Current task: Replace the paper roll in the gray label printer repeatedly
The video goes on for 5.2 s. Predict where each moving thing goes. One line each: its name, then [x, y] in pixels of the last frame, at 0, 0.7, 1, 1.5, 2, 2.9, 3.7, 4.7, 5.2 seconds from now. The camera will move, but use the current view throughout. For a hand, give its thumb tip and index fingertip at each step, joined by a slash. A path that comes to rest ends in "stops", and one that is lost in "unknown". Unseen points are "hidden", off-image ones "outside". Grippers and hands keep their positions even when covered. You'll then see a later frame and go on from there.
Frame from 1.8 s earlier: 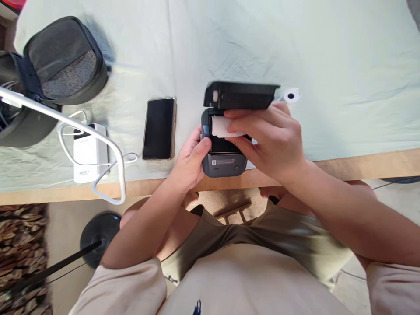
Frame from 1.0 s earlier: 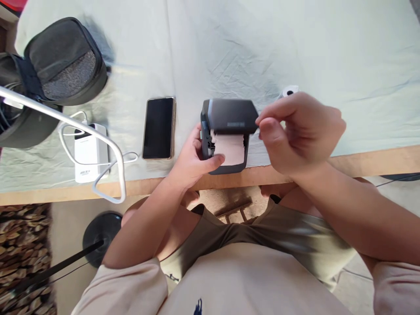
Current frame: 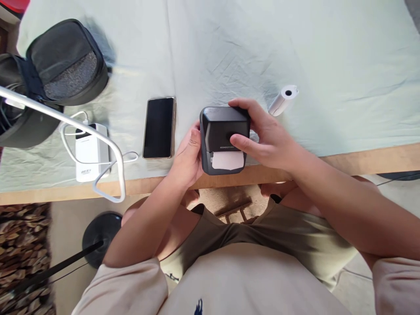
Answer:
gray label printer: [224, 140] [225, 133] [227, 135] [227, 133] [213, 125] [217, 122] [226, 133] [226, 141] [225, 147]
paper roll with wide black core: [228, 160] [225, 136] [227, 136] [235, 134] [242, 128] [254, 119] stops
paper roll with narrow core: [283, 100] [283, 100] [283, 100] [283, 100] [284, 98] [286, 97] [228, 126] [230, 161] [226, 172]
left hand: [201, 118]/[214, 122] [217, 131]/[215, 123] [219, 134]/[219, 125] [216, 130]/[218, 125] [193, 116]/[208, 121] [203, 122]/[210, 125] [215, 132]/[220, 125] [229, 159]/[219, 127] [219, 149]/[218, 131]

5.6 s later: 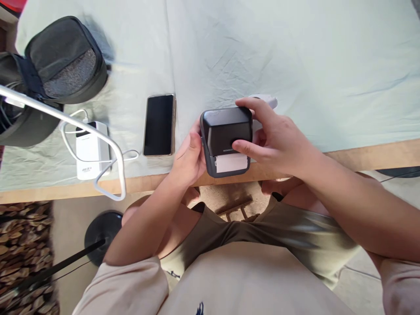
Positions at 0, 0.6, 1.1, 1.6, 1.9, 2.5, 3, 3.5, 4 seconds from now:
gray label printer: [226, 141] [226, 139] [226, 129] [235, 137] [231, 133] [220, 122] [222, 124] [223, 125] [228, 131]
paper roll with wide black core: [266, 102] [266, 102] [266, 102] [266, 102] [266, 102] [266, 102] [251, 113] [279, 88] [232, 130]
paper roll with narrow core: [231, 163] [229, 164] [229, 137] [236, 146] [245, 132] [294, 78] [293, 88] stops
left hand: [197, 121]/[219, 117] [193, 122]/[211, 109] [213, 131]/[216, 112] [214, 145]/[222, 114] [212, 131]/[218, 114] [200, 117]/[211, 115] [204, 119]/[211, 113] [207, 123]/[211, 114] [212, 126]/[214, 113]
right hand: [233, 146]/[227, 109] [232, 156]/[228, 102] [250, 113]/[262, 110] [242, 144]/[231, 131] [250, 137]/[238, 111] [282, 96]/[290, 71] [247, 129]/[238, 106] [262, 105]/[266, 82] [238, 123]/[219, 118]

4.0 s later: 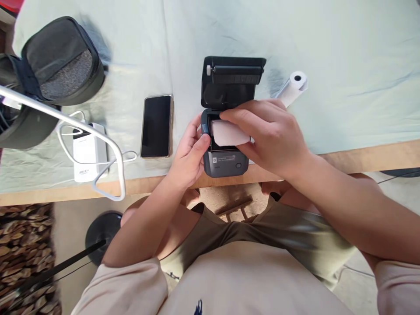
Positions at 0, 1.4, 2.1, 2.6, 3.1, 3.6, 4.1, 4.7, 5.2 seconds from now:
gray label printer: [226, 133] [225, 145] [226, 143] [228, 136] [230, 135] [231, 140] [218, 123] [223, 127] [223, 127]
paper roll with wide black core: [229, 133] [226, 166] [228, 164] [228, 142] [232, 141] [239, 145] [268, 108] [254, 118] [254, 118]
paper roll with narrow core: [291, 89] [291, 89] [291, 89] [291, 89] [291, 89] [291, 89] [291, 89] [291, 90] [305, 67]
left hand: [209, 129]/[212, 115] [201, 125]/[213, 118] [201, 122]/[209, 115] [213, 133]/[213, 117] [213, 142]/[215, 113] [216, 142]/[215, 117] [202, 122]/[204, 115] [212, 131]/[205, 116] [210, 131]/[204, 115]
right hand: [236, 124]/[217, 119] [224, 149]/[221, 117] [234, 148]/[229, 114] [267, 104]/[273, 114] [244, 137]/[236, 132] [248, 148]/[230, 133] [251, 121]/[253, 115] [275, 96]/[290, 70] [282, 80]/[311, 38]

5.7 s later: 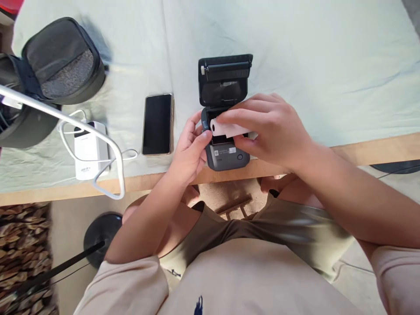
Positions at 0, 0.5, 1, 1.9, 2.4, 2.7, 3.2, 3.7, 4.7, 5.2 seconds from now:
gray label printer: [225, 127] [225, 128] [227, 128] [224, 131] [231, 134] [233, 133] [215, 116] [209, 117] [219, 127] [218, 136]
paper roll with narrow core: [228, 126] [223, 128] [227, 138] [225, 128] [230, 130] [229, 129] [218, 126] [210, 123] [222, 143] [219, 162]
left hand: [213, 128]/[207, 113] [213, 128]/[207, 112] [226, 141]/[211, 113] [215, 128]/[213, 114] [217, 135]/[220, 113] [214, 133]/[217, 110] [197, 110]/[212, 110] [188, 110]/[213, 116] [225, 148]/[216, 115] [210, 139]/[212, 118]
right hand: [237, 130]/[213, 123] [234, 124]/[220, 126] [236, 133]/[231, 135] [242, 128]/[231, 127] [239, 138]/[234, 131] [238, 129]/[239, 134] [225, 140]/[220, 141] [224, 141]/[209, 144] [234, 123]/[228, 115] [227, 146]/[214, 109]

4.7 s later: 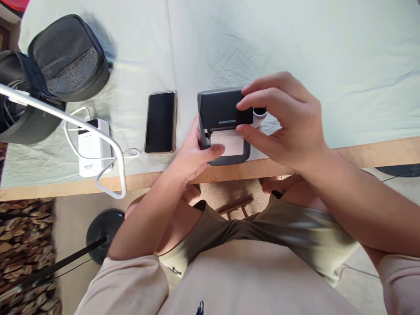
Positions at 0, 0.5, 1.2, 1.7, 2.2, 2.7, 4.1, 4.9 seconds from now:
gray label printer: [224, 126] [222, 135] [225, 134] [222, 131] [227, 121] [241, 127] [223, 126] [224, 124]
paper roll with wide black core: [259, 116] [259, 116] [259, 116] [259, 116] [259, 116] hidden [267, 103] [278, 91]
paper roll with narrow core: [226, 143] [222, 162] [224, 155] [219, 150] [228, 124] [240, 136] [310, 77] [310, 77]
left hand: [229, 148]/[220, 113] [215, 138]/[216, 117] [204, 115]/[222, 119] [198, 117]/[213, 121] [216, 123]/[222, 118] [228, 136]/[232, 120] [210, 116]/[216, 123] [212, 116]/[216, 122]
right hand: [239, 122]/[233, 113] [231, 145]/[219, 107] [235, 139]/[225, 107] [237, 140]/[228, 110] [267, 101]/[262, 110] [248, 136]/[239, 126] [251, 113]/[256, 105] [277, 113]/[263, 100]

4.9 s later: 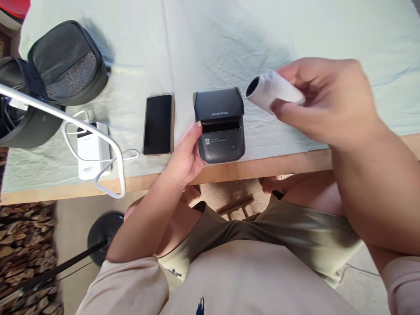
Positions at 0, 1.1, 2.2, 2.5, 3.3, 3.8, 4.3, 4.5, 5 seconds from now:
gray label printer: [220, 125] [233, 127] [225, 123] [225, 132] [222, 135] [223, 134] [225, 130] [228, 129] [235, 129]
paper roll with wide black core: [272, 92] [239, 123] [227, 134] [229, 152] [224, 157] [226, 156] [226, 144] [229, 132] [235, 136]
left hand: [207, 118]/[212, 123] [222, 128]/[224, 120] [227, 157]/[218, 126] [229, 158]/[217, 123] [215, 131]/[221, 121] [205, 116]/[212, 124] [202, 114]/[214, 123] [215, 128]/[218, 124] [223, 132]/[229, 126]
right hand: [272, 113]/[258, 101] [244, 122]/[240, 124] [249, 110]/[262, 40] [239, 119]/[229, 102] [228, 136]/[221, 103] [235, 140]/[224, 93] [239, 128]/[245, 94] [254, 95]/[268, 91] [241, 137]/[232, 124]

